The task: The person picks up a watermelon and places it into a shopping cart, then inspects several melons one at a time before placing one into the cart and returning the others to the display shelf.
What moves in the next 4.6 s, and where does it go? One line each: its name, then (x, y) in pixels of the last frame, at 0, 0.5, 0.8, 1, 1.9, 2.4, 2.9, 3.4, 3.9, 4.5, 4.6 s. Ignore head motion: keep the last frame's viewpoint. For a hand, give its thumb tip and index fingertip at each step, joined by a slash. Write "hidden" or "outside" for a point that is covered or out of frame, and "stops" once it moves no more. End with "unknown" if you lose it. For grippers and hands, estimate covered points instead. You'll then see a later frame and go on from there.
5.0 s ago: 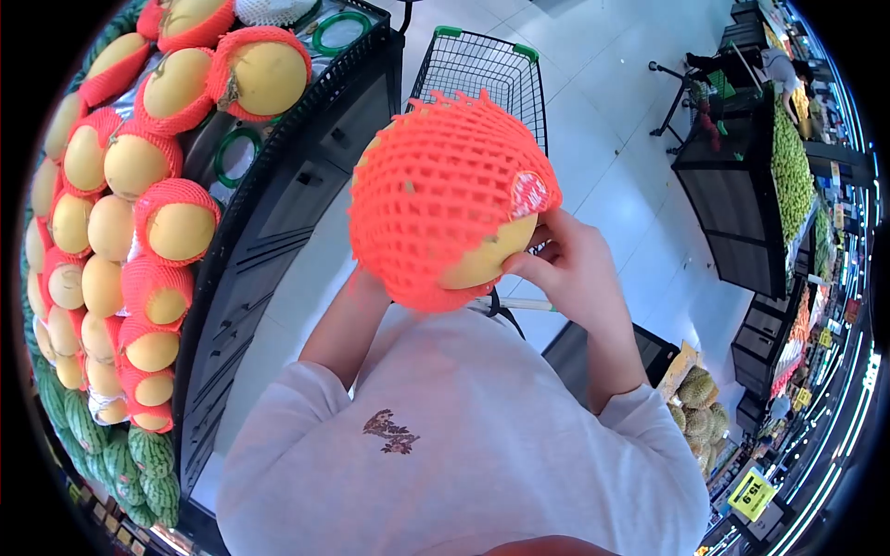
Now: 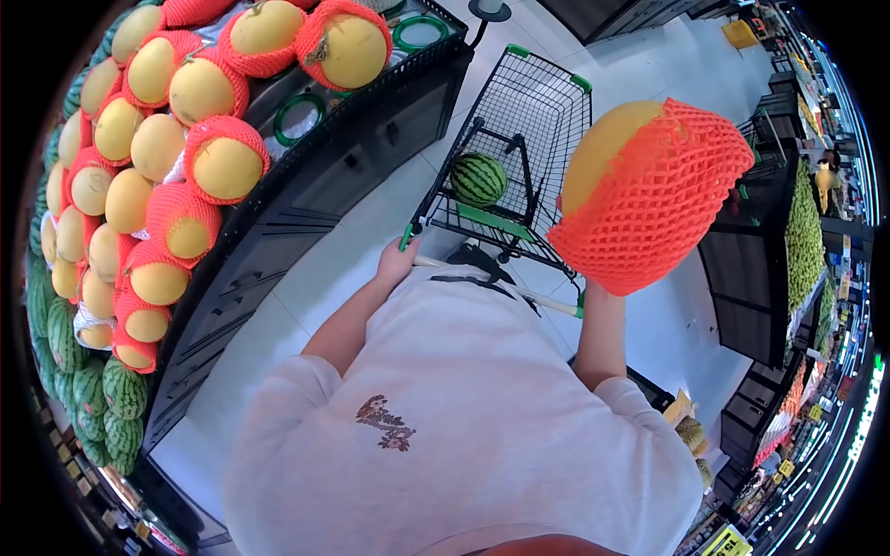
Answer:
yellow melon in red foam net: hidden hidden hidden (627, 161) outside outside outside outside outside outside outside
black and green shopping cart: (515, 160) (542, 128) (578, 98) (579, 70) (581, 160) stops
left hand: (415, 239)/(407, 244) (450, 209)/(452, 212) (487, 203)/(484, 218) (488, 184)/(478, 187) outside outside outside outside outside outside outside

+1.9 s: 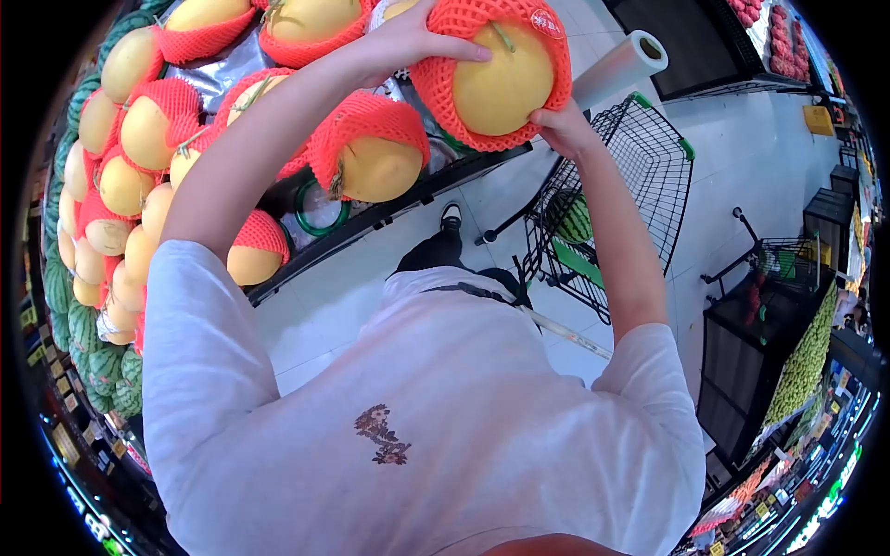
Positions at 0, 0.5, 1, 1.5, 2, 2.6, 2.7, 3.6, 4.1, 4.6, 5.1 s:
yellow melon in red foam net: (494, 69) (503, 62) (512, 70) (512, 72) (524, 70) (597, 73) (604, 73) (519, 55) (516, 60) (513, 61) (549, 92)
left hand: (484, 56)/(501, 17) (502, 43)/(492, 29) (501, 69)/(498, 38) (504, 65)/(504, 40) (518, 62)/(507, 41) (593, 39)/outside (606, 35)/outside outside/(483, 35) (496, 8)/(495, 38) (487, 9)/(473, 42) (548, 64)/(557, 23)
right hand: (528, 114)/(516, 69) (528, 91)/(521, 58) (533, 106)/(532, 62) (532, 101)/(544, 60) (528, 116)/(568, 94) (593, 123)/(627, 110) (599, 125)/(627, 113) (512, 100)/(567, 66) (511, 99)/(563, 65) (509, 104)/(566, 67) (545, 134)/(582, 105)

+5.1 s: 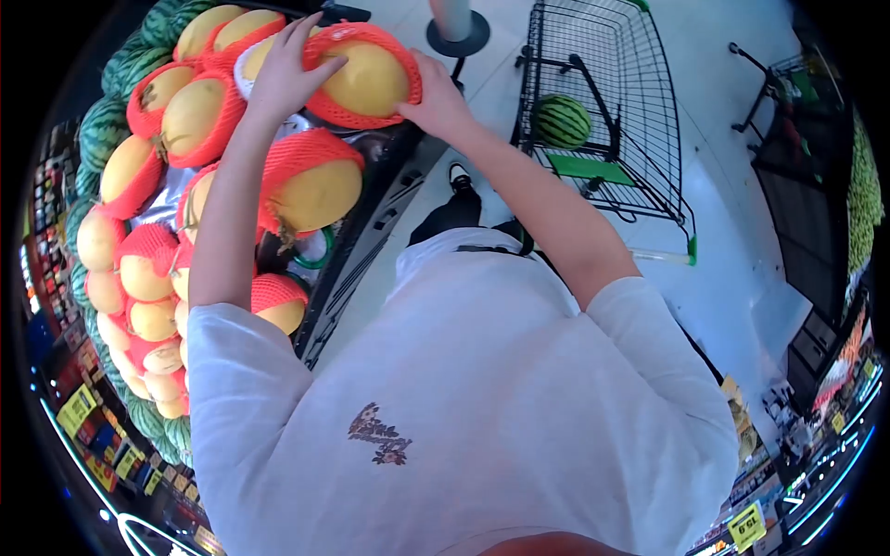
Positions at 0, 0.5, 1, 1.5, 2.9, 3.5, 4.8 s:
yellow melon in red foam net: (362, 75) (435, 100) (497, 122) (472, 131) (284, 99) stops
black and green shopping cart: (605, 114) (661, 172) (689, 199) (681, 192) (702, 159) outside (606, 91)
left hand: (333, 58)/(313, 18) (420, 87)/(386, 36) (504, 108)/(420, 51) (484, 125)/(394, 78) (629, 253)/(615, 250) (466, 70)/(458, 79) (517, 213)/(519, 167)
right hand: (394, 108)/(410, 54) (669, 271)/(676, 260) (682, 282)/(684, 279) (680, 286)/(679, 287) (718, 262)/(714, 260) (606, 116)/(607, 118) (617, 215)/(632, 211)

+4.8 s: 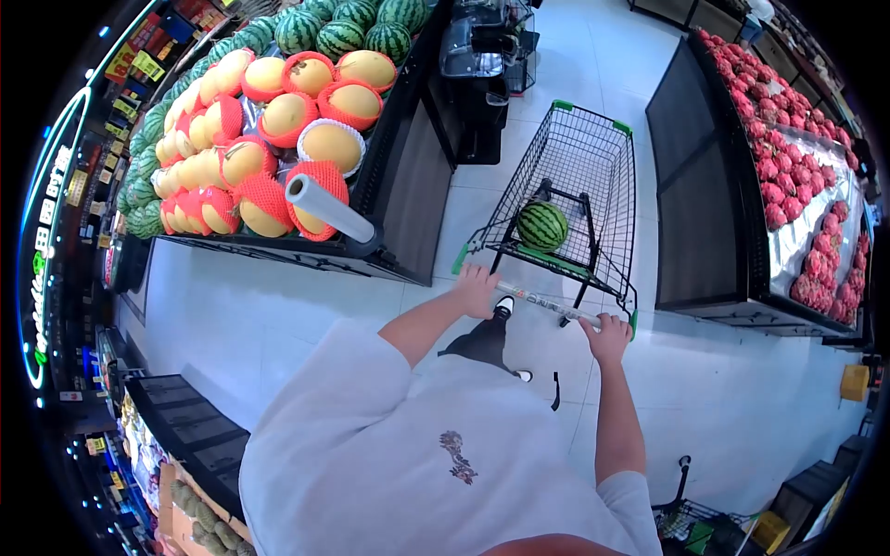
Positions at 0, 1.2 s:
black and green shopping cart: (567, 208) (595, 188)
left hand: (487, 316)/(493, 276) (524, 298)/(529, 266)
right hand: (580, 323)/(598, 320) (615, 313)/(632, 309)

